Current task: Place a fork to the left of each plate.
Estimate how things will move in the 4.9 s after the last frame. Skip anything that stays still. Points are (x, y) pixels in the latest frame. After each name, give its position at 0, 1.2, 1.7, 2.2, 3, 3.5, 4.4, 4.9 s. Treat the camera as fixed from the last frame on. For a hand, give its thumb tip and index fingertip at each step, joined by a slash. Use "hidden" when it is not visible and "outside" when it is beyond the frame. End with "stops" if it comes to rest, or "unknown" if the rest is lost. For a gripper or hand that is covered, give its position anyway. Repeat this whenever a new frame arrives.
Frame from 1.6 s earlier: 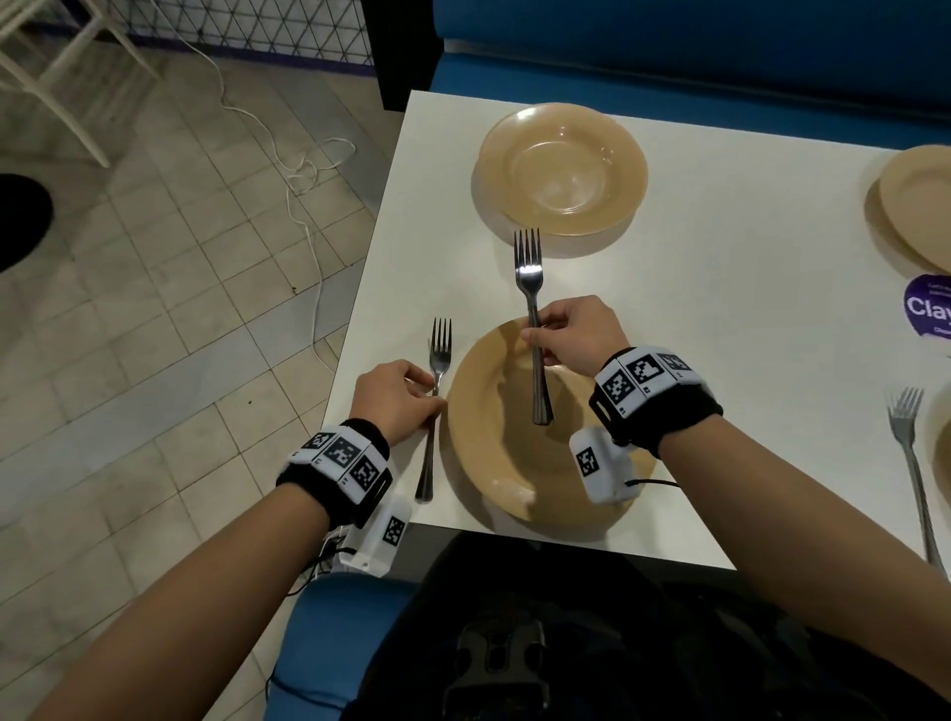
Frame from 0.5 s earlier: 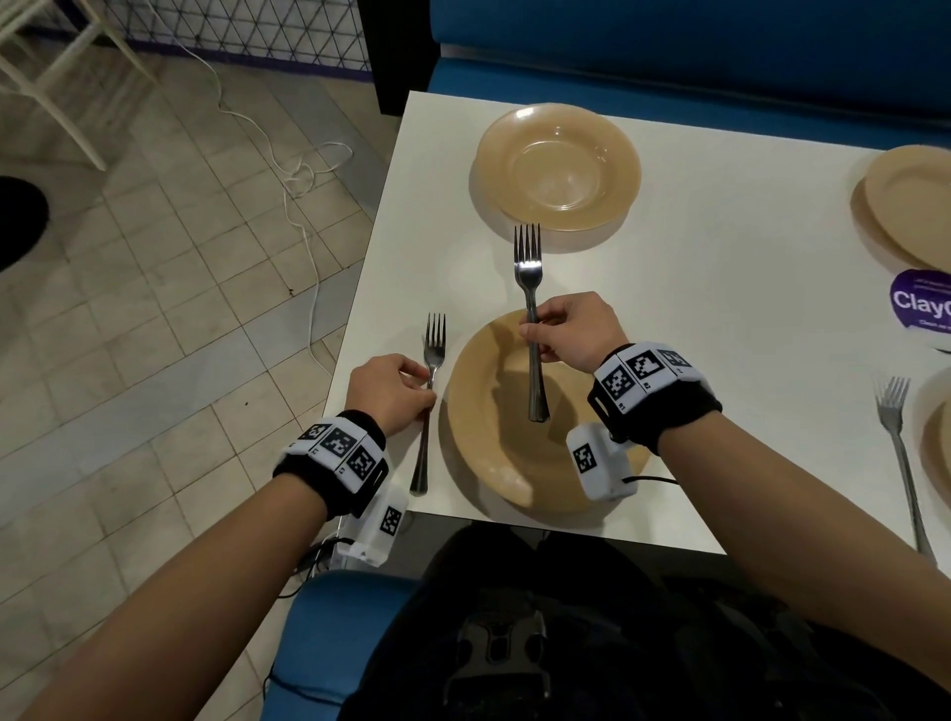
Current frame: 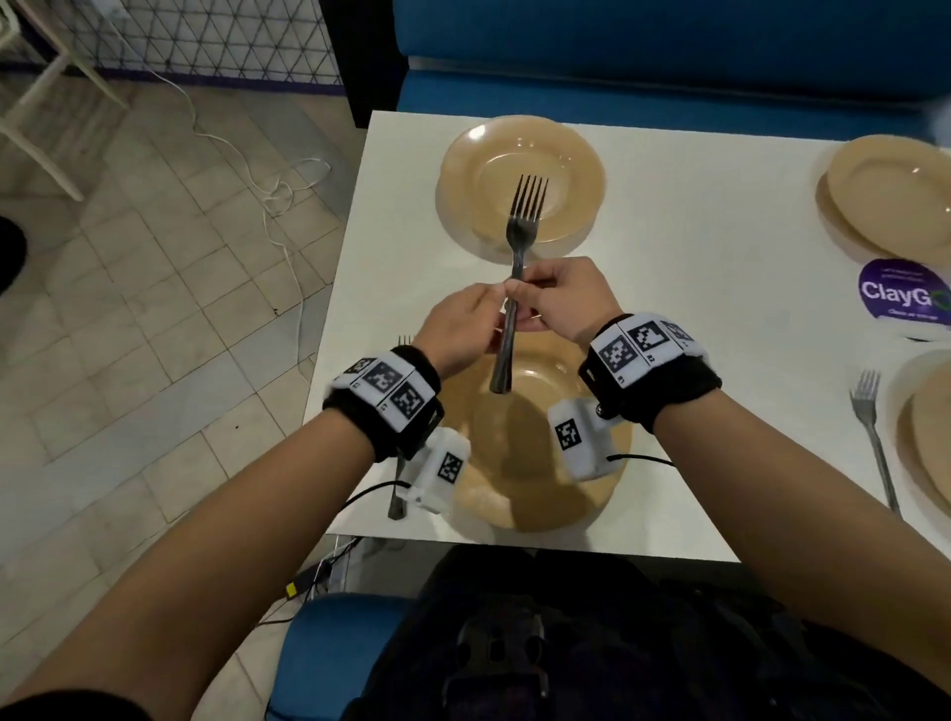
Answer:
silver fork: (514, 282) (900, 246) outside (945, 231) (937, 216) (942, 213) outside outside
silver fork: (514, 282) outside outside outside outside outside outside (944, 169)
left hand: (495, 284)/(510, 299) (920, 185)/(931, 206) (935, 189)/(939, 210) (949, 182)/outside outside/(946, 201) (945, 184)/(941, 199) (935, 186)/(936, 196) (875, 179)/(857, 200)
right hand: (507, 286)/(505, 289) outside outside outside outside outside outside (868, 192)/(839, 187)

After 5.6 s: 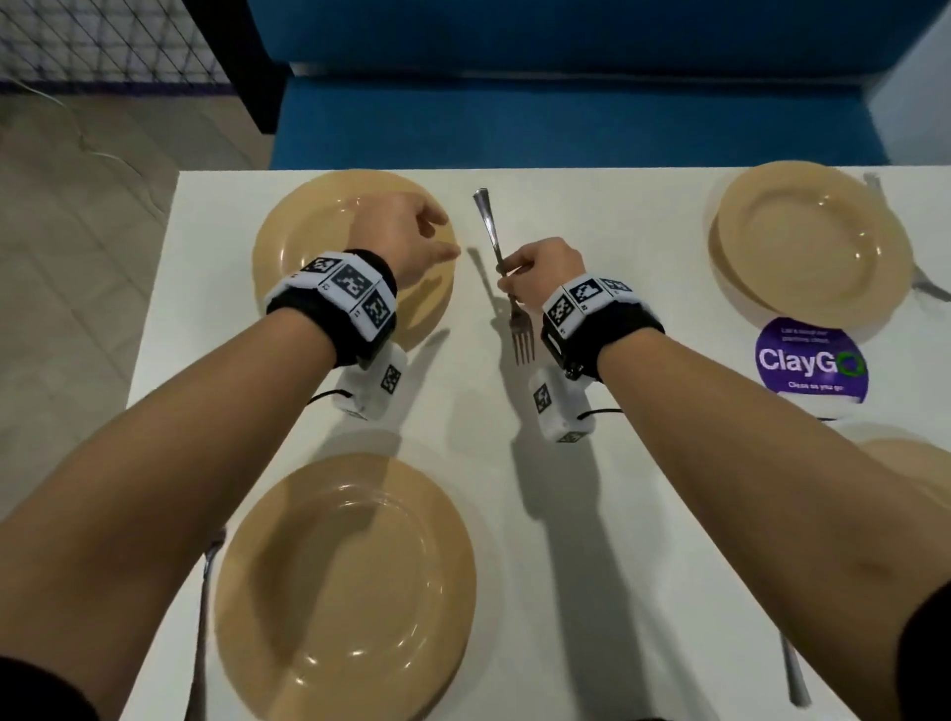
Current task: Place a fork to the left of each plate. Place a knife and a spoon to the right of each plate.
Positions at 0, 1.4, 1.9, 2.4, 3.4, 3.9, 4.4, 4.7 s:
silver fork: (504, 275) (478, 252) stops
left hand: (460, 240)/(442, 217) (479, 254)/(476, 250) (476, 245)/(477, 236) (669, 251)/(665, 223) outside outside outside outside
right hand: (504, 281)/(498, 270) (484, 265)/(480, 258) (483, 259)/(484, 258) (714, 247)/(720, 245) outside outside outside outside

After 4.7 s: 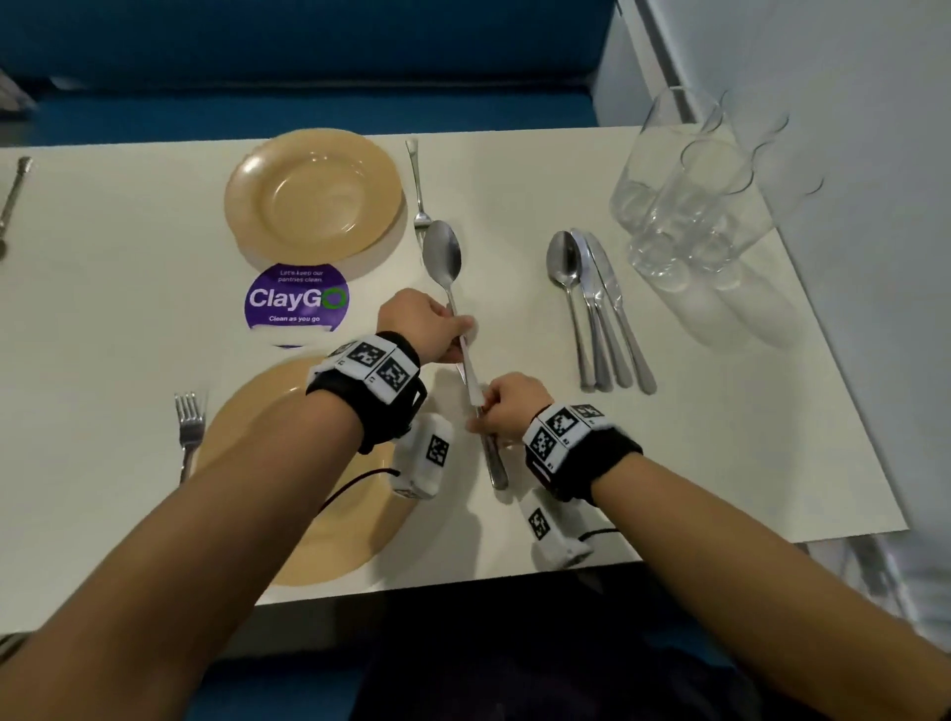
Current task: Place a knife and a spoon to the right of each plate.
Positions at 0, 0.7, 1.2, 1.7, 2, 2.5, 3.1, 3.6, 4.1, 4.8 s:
silver spoon: (455, 312) (489, 397) (493, 431) (466, 454) (468, 456) (473, 452) (470, 456) (470, 457) (467, 449) (467, 449)
silver table knife: (478, 401) (463, 421) (464, 426) (443, 451) (443, 454) (448, 454) (445, 458) (445, 456) (450, 468) (450, 468)
left hand: (472, 318)/(462, 332) (494, 404)/(486, 407) (470, 439)/(449, 415) (449, 456)/(441, 448) (451, 462)/(437, 445) (455, 460)/(441, 446) (451, 465)/(437, 447) (451, 462)/(437, 445) (478, 408)/(465, 385) (568, 310)/(561, 313)
right hand: (465, 428)/(487, 423) (478, 385)/(480, 397) (489, 425)/(494, 422) (455, 450)/(464, 436) (462, 449)/(471, 430) (464, 449)/(475, 428) (461, 458)/(470, 435) (462, 457)/(472, 433) (497, 402)/(504, 390) (620, 323)/(636, 333)

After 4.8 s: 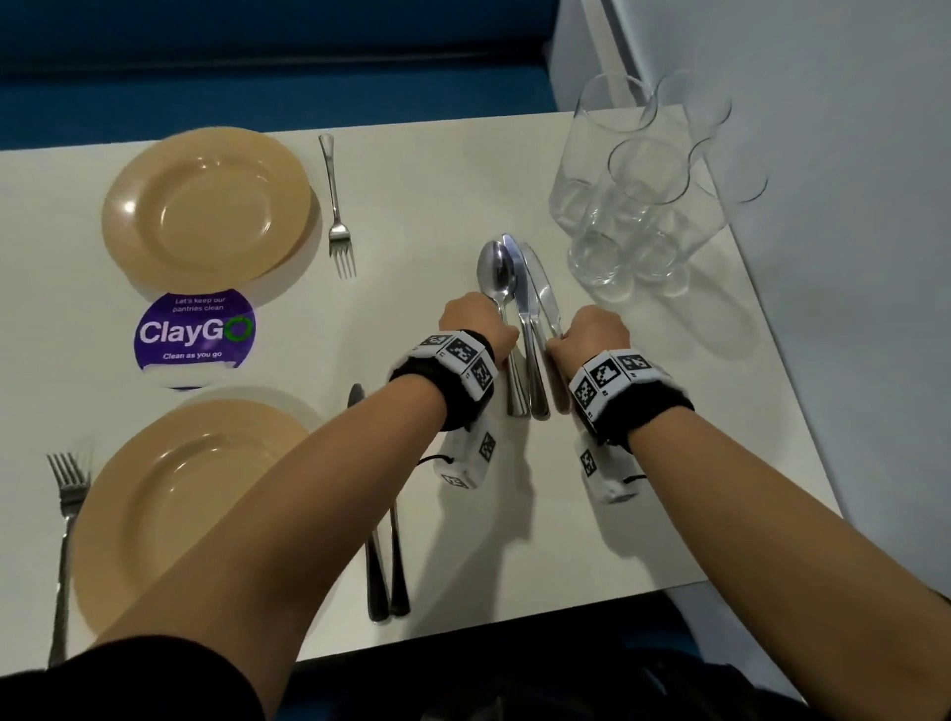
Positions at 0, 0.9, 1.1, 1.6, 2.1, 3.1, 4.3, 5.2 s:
silver spoon: (505, 324) (464, 318) (397, 304) outside outside outside outside outside
silver table knife: (554, 324) (543, 325) (506, 292) outside outside outside outside outside
left hand: (501, 330)/(491, 338) (468, 322)/(477, 338) (407, 304)/(410, 320) outside outside outside outside outside
right hand: (559, 342)/(573, 355) (586, 336)/(592, 333) (513, 314)/(525, 300) (21, 407)/(12, 395) outside outside outside outside

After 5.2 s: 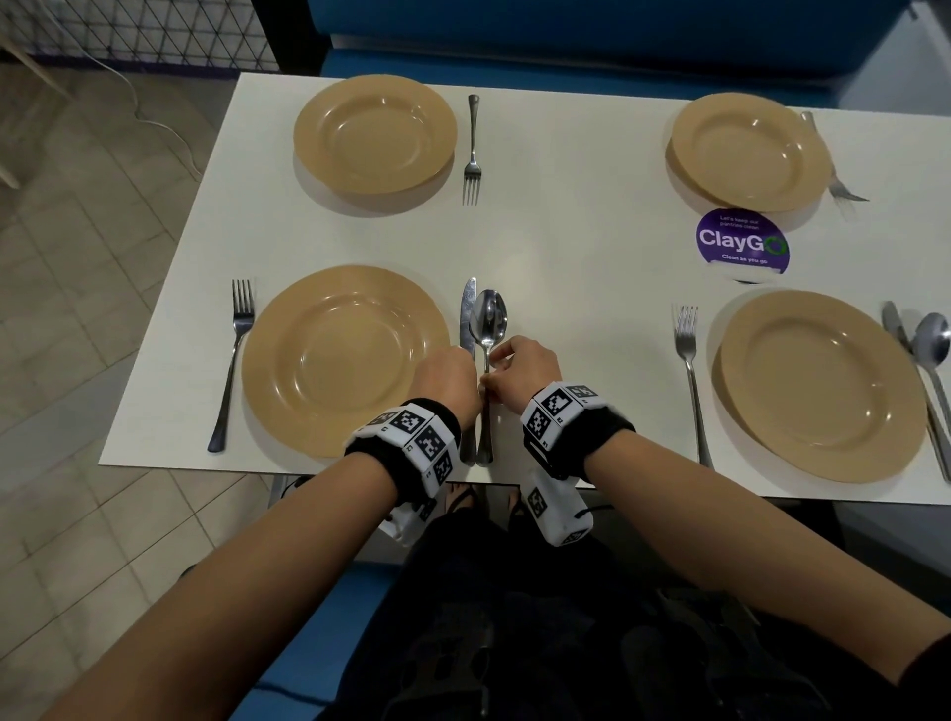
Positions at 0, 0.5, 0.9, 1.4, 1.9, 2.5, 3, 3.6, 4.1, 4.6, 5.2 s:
silver spoon: (487, 376) (486, 377) (486, 380) (487, 379) (458, 411) stops
silver spoon: outside outside outside outside outside outside outside outside (737, 162) (570, 132) (585, 137)
silver table knife: outside outside outside outside outside outside outside outside (793, 168) (671, 124) (636, 169)
left hand: (468, 382)/(465, 377) (473, 385)/(466, 383) (471, 387)/(464, 384) (474, 384)/(463, 389) (669, 264)/(662, 239) outside outside outside (739, 164)/(721, 178) (569, 129)/(581, 143) (582, 138)/(584, 144)
right hand: (489, 379)/(490, 360) (486, 377)/(491, 358) (487, 383)/(490, 362) (487, 374)/(490, 360) (691, 253)/(699, 243) outside outside outside (774, 170)/(787, 176) (666, 137)/(654, 146) (623, 171)/(632, 170)

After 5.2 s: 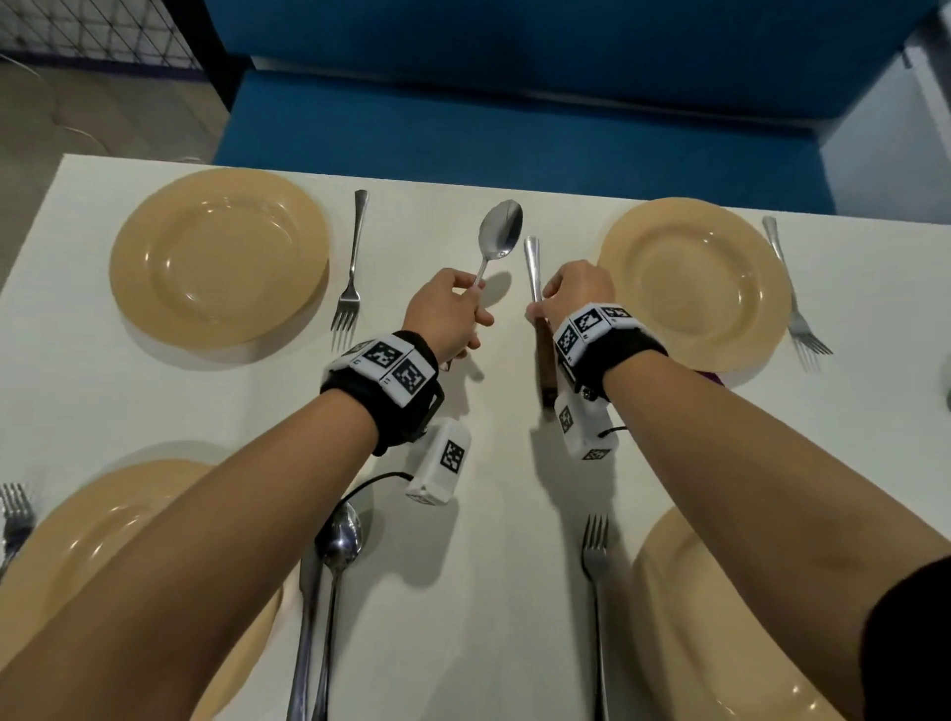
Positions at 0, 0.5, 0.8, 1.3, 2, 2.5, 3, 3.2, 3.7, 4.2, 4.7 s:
silver spoon: (478, 279) (492, 226) (492, 246) (519, 298) (538, 272) (540, 274) (544, 274) stops
silver table knife: (541, 324) (542, 330) (542, 330) (544, 297) (555, 286) (558, 288) (563, 287) (567, 287) stops
left hand: (472, 283)/(480, 285) (487, 231)/(480, 216) (493, 214)/(494, 221) (533, 273)/(519, 276) (543, 256)/(535, 235) (538, 259)/(536, 239) (542, 259)/(540, 237) (544, 260)/(542, 239) (546, 255)/(543, 238) (742, 305)/(740, 268) outside
right hand: (536, 304)/(548, 302) (512, 240)/(504, 236) (495, 255)/(495, 254) (546, 292)/(534, 275) (558, 262)/(556, 254) (562, 268)/(557, 269) (567, 267)/(564, 267) (572, 268)/(568, 268) (570, 263)/(568, 264) (767, 306)/(778, 287) outside

